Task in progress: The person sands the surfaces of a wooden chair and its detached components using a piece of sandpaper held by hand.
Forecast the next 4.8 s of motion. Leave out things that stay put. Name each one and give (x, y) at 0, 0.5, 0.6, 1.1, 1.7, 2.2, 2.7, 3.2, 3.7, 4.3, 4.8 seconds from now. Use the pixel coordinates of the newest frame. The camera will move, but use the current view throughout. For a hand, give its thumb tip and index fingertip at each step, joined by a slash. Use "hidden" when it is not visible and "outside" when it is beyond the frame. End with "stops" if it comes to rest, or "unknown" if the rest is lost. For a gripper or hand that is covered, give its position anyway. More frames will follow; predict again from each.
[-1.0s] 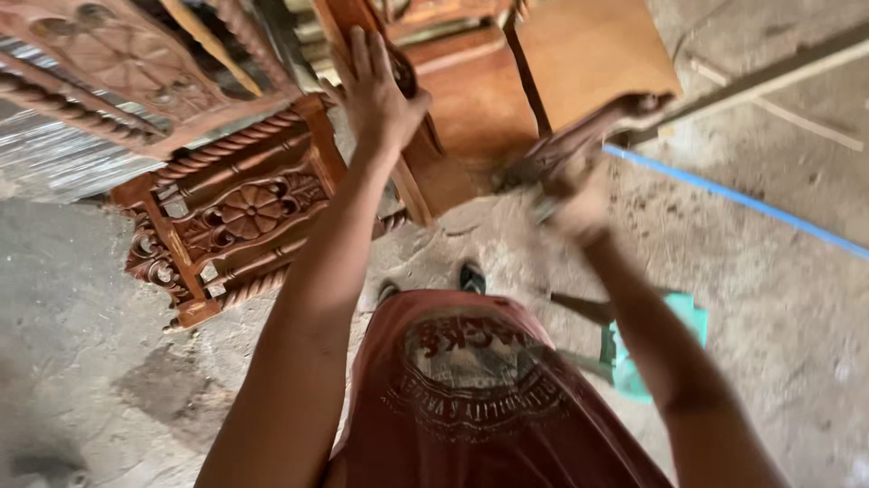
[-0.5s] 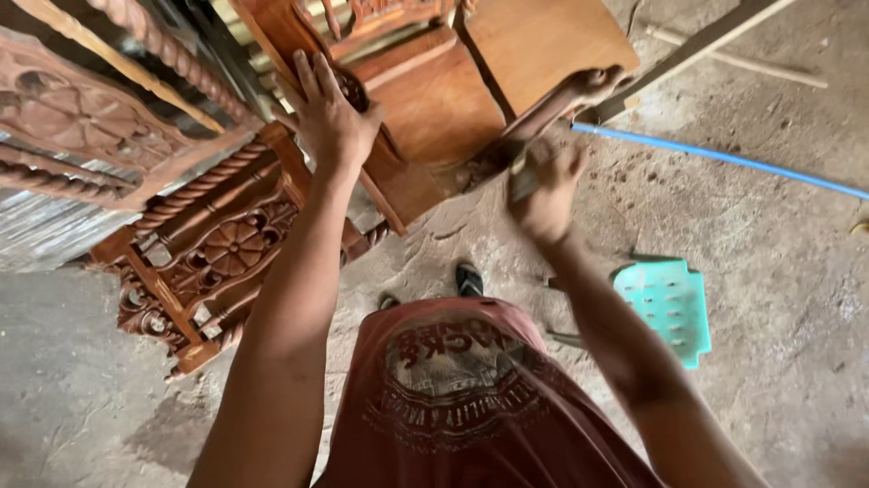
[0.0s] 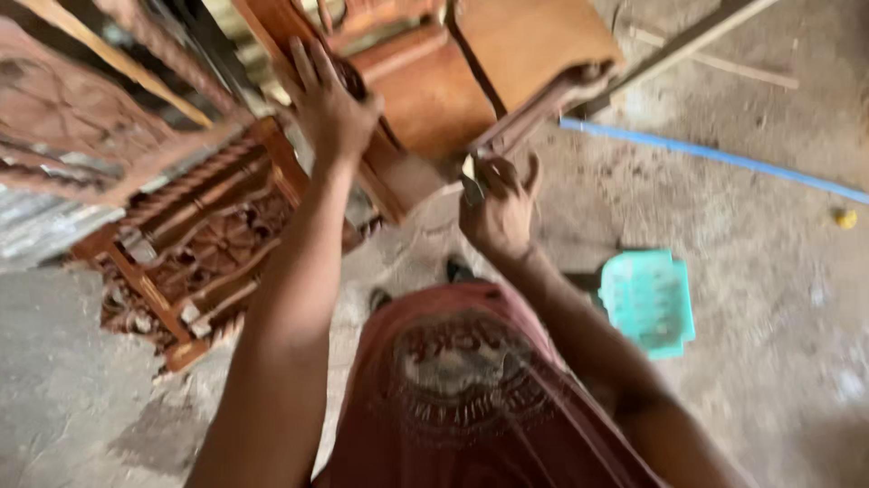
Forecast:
folded piece of sandpaper: (471, 178) (532, 158) (571, 105) (581, 88) (596, 43) (581, 68) (638, 86) (562, 63) (626, 17) (486, 161) (334, 151)
carved wooden chair frame with curved legs: (391, 163) (375, 167) (369, 185) (360, 169) (368, 184) (369, 181) (362, 179) (367, 185) (366, 186) (386, 147) (386, 147)
left hand: (374, 104)/(308, 53) (358, 98)/(296, 52) (355, 98)/(295, 55) (393, 103)/(331, 67) (393, 110)/(334, 71) (401, 105)/(335, 72) (392, 109)/(329, 71) (395, 104)/(334, 69) (392, 112)/(333, 70) (456, 125)/(409, 83) (374, 164)/(360, 152)
right hand: (490, 178)/(488, 167) (526, 141)/(523, 124) (562, 104)/(560, 81) (573, 101)/(553, 80) (583, 52)/(574, 41) (569, 67)/(566, 58) (615, 78)/(602, 67) (556, 69)/(545, 65) (607, 47)/(595, 35) (493, 168)/(493, 150) (461, 141)/(449, 86)

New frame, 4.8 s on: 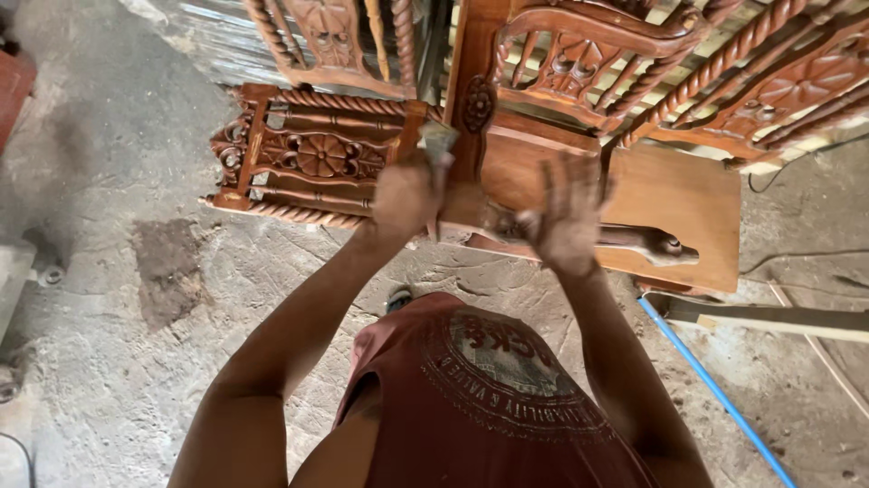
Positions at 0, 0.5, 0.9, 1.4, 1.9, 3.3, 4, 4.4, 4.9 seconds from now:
folded piece of sandpaper: (434, 145) (441, 109) (465, 129) (457, 169) (475, 112) (464, 50) (459, 82) (457, 73) (365, 252)
carved wooden chair frame with curved legs: (466, 176) (457, 186) (457, 185) (457, 174) (453, 178) (446, 182) (440, 184) (436, 179) (446, 180)
left hand: (452, 176)/(452, 162) (463, 144)/(468, 117) (479, 175)/(474, 141) (469, 166)/(469, 135) (478, 135)/(485, 111) (483, 43)/(487, 22) (464, 99)/(469, 79) (457, 103)/(465, 72) (392, 259)/(394, 234)
right hand: (522, 211)/(548, 168) (483, 237)/(508, 201) (484, 244)/(513, 220) (484, 228)/(513, 222) (480, 231)/(511, 228) (491, 228)/(509, 242) (487, 226)/(505, 235) (484, 220)/(506, 221) (483, 222)/(506, 227)

